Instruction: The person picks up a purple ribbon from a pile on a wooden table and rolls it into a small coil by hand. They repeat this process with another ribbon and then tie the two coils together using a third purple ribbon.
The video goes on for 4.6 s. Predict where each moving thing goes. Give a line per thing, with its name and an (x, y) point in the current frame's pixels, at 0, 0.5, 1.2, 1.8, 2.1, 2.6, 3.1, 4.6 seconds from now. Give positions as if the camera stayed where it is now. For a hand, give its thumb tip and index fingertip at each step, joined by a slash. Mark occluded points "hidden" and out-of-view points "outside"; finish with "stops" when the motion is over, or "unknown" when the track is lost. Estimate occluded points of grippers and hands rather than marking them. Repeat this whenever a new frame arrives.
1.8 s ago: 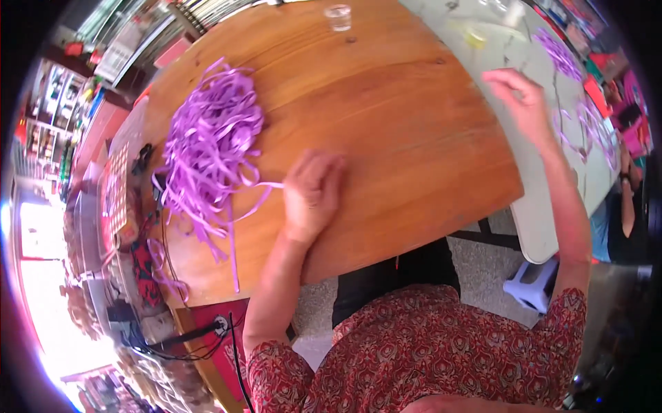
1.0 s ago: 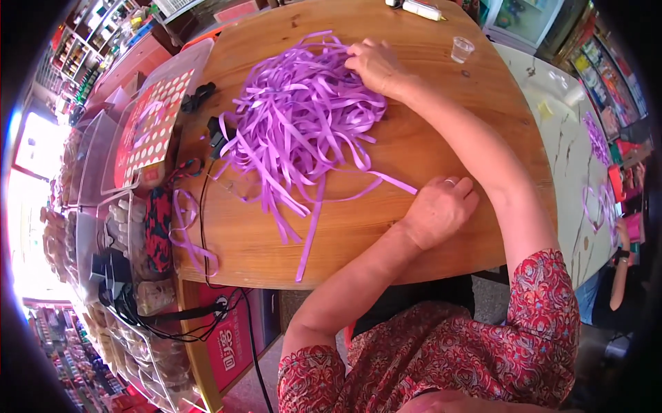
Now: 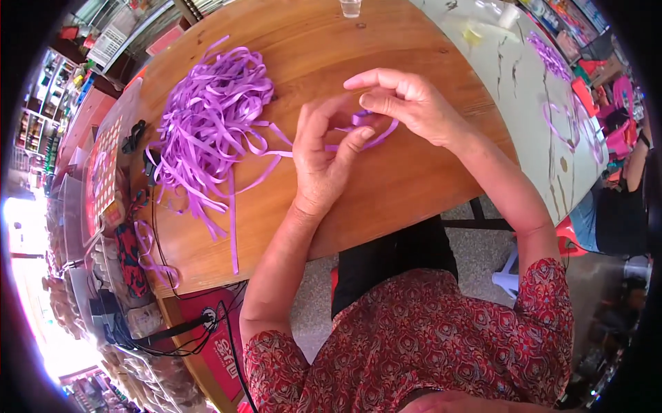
purple ribbon: (374, 136) (363, 140) (351, 119) (375, 118) (375, 124) (375, 120) (400, 112) (310, 129)
left hand: (365, 130)/(345, 99) (331, 119)/(330, 108) (331, 114)/(323, 81) (401, 116)/(401, 112) (404, 121)/(401, 114) (401, 121)/(400, 114) (395, 113)/(393, 105) (387, 113)/(389, 117)
right hand: (365, 95)/(348, 85) (369, 118)/(353, 115) (422, 100)/(413, 97) (439, 108)/(431, 88) (438, 105)/(428, 85) (429, 117)/(421, 106) (418, 127)/(404, 121) (407, 127)/(391, 107)

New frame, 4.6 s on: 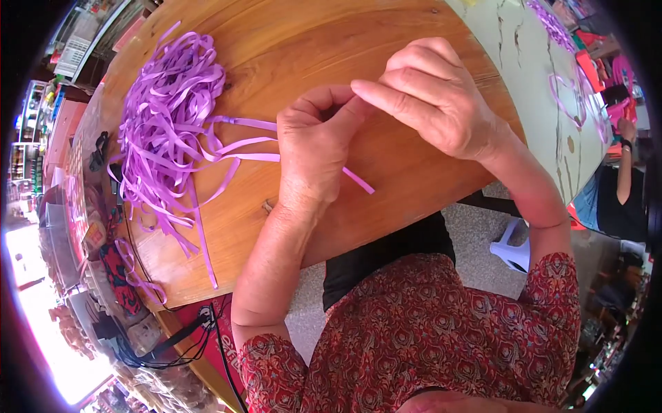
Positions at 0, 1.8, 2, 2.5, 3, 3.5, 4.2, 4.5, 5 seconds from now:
purple ribbon: (264, 125) (373, 91) (370, 89) (360, 107) (387, 94) (339, 122) (375, 92) (373, 89) (310, 144)
left hand: (365, 93)/(368, 97) (359, 94)/(367, 85) (366, 100)/(367, 89) (383, 107)/(381, 92) (380, 104)/(383, 95) (377, 107)/(376, 107) (360, 95)/(362, 96) (345, 91)/(357, 93) (162, 107)/(201, 79)
right hand: (393, 109)/(369, 85) (401, 94)/(391, 83) (398, 92)/(391, 82) (411, 81)/(409, 75) (415, 86)/(408, 60) (409, 103)/(409, 92) (411, 106)/(404, 69) (366, 129)/(344, 93) (347, 167)/(333, 161)

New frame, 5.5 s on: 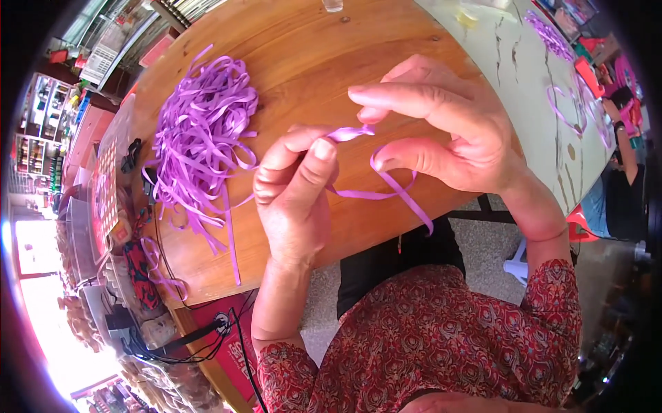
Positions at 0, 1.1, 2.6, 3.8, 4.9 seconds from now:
purple ribbon: (362, 194) (358, 185) (373, 125) (357, 113) (291, 136)
left hand: (318, 146)/(329, 135) (326, 157)/(325, 158) (197, 133)/(208, 124) (337, 122)/(340, 105) (395, 134)/(393, 137)
right hand: (385, 162)/(360, 95) (376, 153)/(375, 144) (444, 119)/(433, 117) (452, 118)/(446, 114) (429, 135)/(423, 126)

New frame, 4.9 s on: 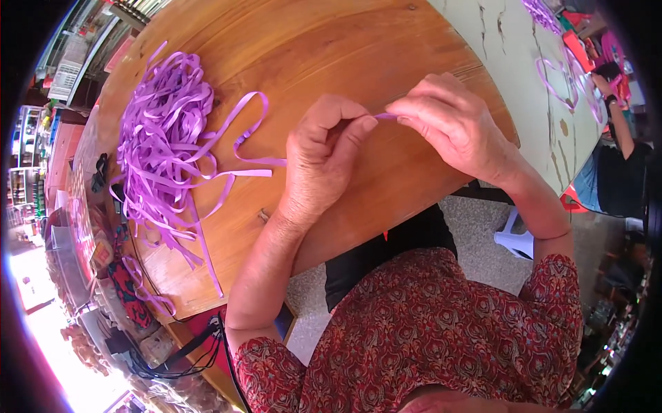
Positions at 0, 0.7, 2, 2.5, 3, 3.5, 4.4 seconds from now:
purple ribbon: (248, 134) (250, 143) (262, 146) (263, 145) (260, 146) (260, 146) (271, 139)
left hand: (370, 119)/(368, 123) (351, 107)/(348, 98) (347, 114)/(352, 110) (349, 109)/(353, 110) (343, 107)/(343, 107) (341, 106)/(342, 106) (346, 114)/(351, 102)
right hand: (410, 118)/(402, 109) (407, 113)/(371, 97) (371, 113)/(357, 96) (367, 108)/(354, 94) (365, 111)/(362, 100) (358, 104)/(361, 100) (377, 92)/(366, 80)

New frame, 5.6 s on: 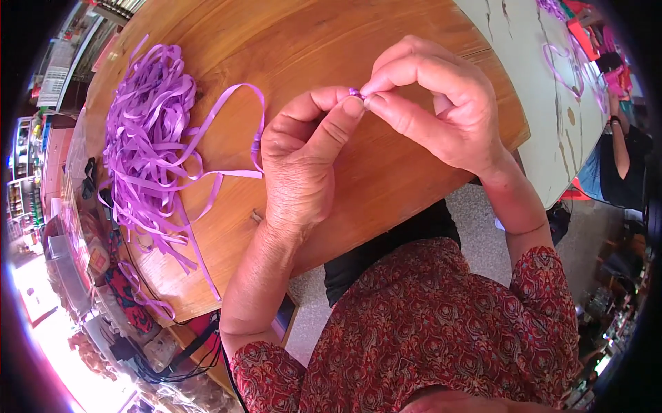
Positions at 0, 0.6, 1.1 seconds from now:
left hand: (348, 109)/(350, 93) (356, 112)/(356, 101) (366, 112)/(363, 101)
right hand: (385, 99)/(379, 91) (394, 83)/(392, 79) (392, 89)/(382, 74)

